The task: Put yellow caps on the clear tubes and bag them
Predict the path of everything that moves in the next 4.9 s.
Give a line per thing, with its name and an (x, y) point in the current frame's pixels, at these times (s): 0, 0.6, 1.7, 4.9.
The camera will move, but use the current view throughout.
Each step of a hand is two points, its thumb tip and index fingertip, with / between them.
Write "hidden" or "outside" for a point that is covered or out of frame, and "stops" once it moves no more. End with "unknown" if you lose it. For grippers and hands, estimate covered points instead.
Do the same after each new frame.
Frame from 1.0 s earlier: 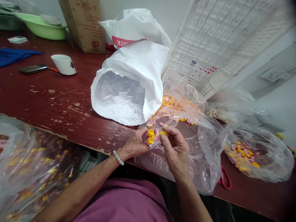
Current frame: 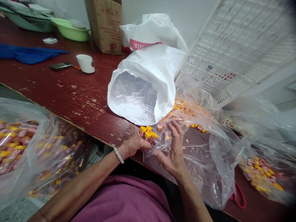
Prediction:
bunch of clear tubes: (148, 134) (139, 140) (130, 141) hidden
left hand: (152, 149)/(155, 141) (143, 153)/(145, 146) (136, 151)/(139, 142) unknown
right hand: (153, 148)/(166, 125) (134, 155)/(134, 133) (126, 155)/(126, 132) (136, 121)/(130, 121)

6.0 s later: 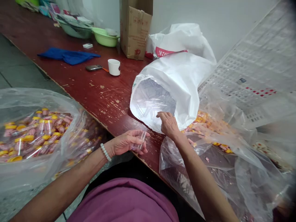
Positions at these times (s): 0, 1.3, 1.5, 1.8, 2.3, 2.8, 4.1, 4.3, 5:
bunch of clear tubes: (139, 141) (141, 132) (149, 138) (147, 136) (140, 130) (154, 137) (175, 157) (175, 157) (162, 143)
yellow cap with pink stem: hidden hidden hidden hidden hidden hidden (195, 163) (184, 159) (167, 143)
left hand: (144, 142)/(149, 137) (149, 133)/(149, 127) (155, 139)/(157, 130) (156, 141)/(157, 130) (144, 131)/(146, 122) (163, 147)/(161, 130) (177, 168)/(183, 158) (177, 169)/(181, 158) (168, 155)/(165, 142)
right hand: (163, 124)/(156, 118) (146, 140)/(147, 132) (158, 132)/(156, 126) (152, 135)/(153, 126) (168, 128)/(166, 125) (155, 143)/(159, 140) (195, 166)/(194, 157) (194, 169)/(191, 156) (185, 149)/(188, 147)

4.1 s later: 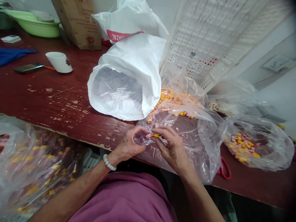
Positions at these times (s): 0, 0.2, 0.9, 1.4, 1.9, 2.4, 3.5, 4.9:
bunch of clear tubes: (142, 137) (141, 137) (128, 129) (139, 136) (139, 136) (131, 132) (146, 137) (132, 140)
yellow cap with pink stem: (154, 135) (150, 135) (133, 127) (145, 133) hidden hidden hidden hidden
yellow cap with pink stem: hidden hidden hidden (155, 137) (143, 135) hidden hidden hidden
left hand: (145, 145)/(149, 135) (145, 146)/(147, 136) (136, 138)/(132, 127) (141, 143)/(144, 134) (142, 143)/(145, 135) (135, 138)/(136, 129) (148, 143)/(149, 134) (135, 146)/(136, 137)
right hand: (155, 138)/(152, 130) (156, 141)/(150, 130) (156, 127)/(160, 125) (156, 137)/(155, 132) (153, 146)/(142, 138) (177, 115)/(176, 115) (163, 121)/(160, 117) (126, 169)/(123, 166)

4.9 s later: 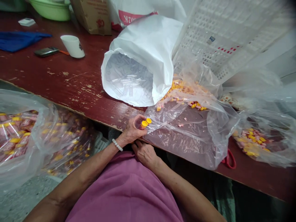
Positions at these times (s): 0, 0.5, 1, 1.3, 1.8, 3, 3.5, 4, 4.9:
bunch of clear tubes: (143, 123) (134, 119) (124, 120) (130, 127) (150, 126) (155, 123) (143, 121) hidden hidden
yellow cap with pink stem: hidden hidden hidden (145, 125) (151, 122) hidden hidden hidden hidden
left hand: (145, 129)/(147, 121) (138, 124)/(137, 116) (128, 125)/(128, 117) (133, 132)/(134, 124) (151, 133)/(153, 126) (154, 130)/(157, 127) (146, 129)/(148, 122) unknown
right hand: (136, 149)/(133, 146) (132, 143)/(129, 142) (131, 144)/(128, 141) (141, 130)/(141, 127) (154, 132)/(152, 122) (161, 123)/(160, 115) (152, 129)/(145, 117) (166, 122)/(163, 116) (133, 91)/(134, 87)

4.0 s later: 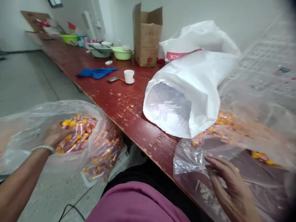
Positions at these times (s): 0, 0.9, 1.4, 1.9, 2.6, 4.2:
bunch of clear tubes: hidden hidden (158, 112) (162, 114) (165, 116) (171, 120)
right hand: (209, 171)/(205, 160) (168, 116)/(169, 112) (160, 113)/(163, 111) (163, 111)/(169, 110) (166, 118)/(169, 113) (171, 121)/(171, 114)

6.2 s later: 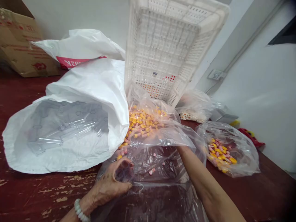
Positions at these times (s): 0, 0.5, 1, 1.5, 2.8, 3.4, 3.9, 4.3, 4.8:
bunch of clear tubes: (124, 172) (111, 176) (115, 193) (118, 195) (126, 193) (122, 185) (121, 188) (124, 182) (120, 183)
yellow cap with pink stem: hidden hidden (138, 189) (127, 197) (135, 195) (130, 185) hidden hidden hidden
yellow cap with pink stem: hidden hidden hidden hidden (130, 184) (125, 178) hidden hidden hidden
yellow cap with pink stem: hidden hidden hidden hidden hidden (155, 155) (125, 187) hidden hidden
left hand: (129, 184)/(133, 170) (125, 184)/(120, 168) (124, 204)/(124, 185) (129, 210)/(125, 187) (129, 207)/(128, 191) (128, 201)/(125, 183) (126, 204)/(127, 185) (128, 198)/(127, 180) (128, 198)/(122, 180)

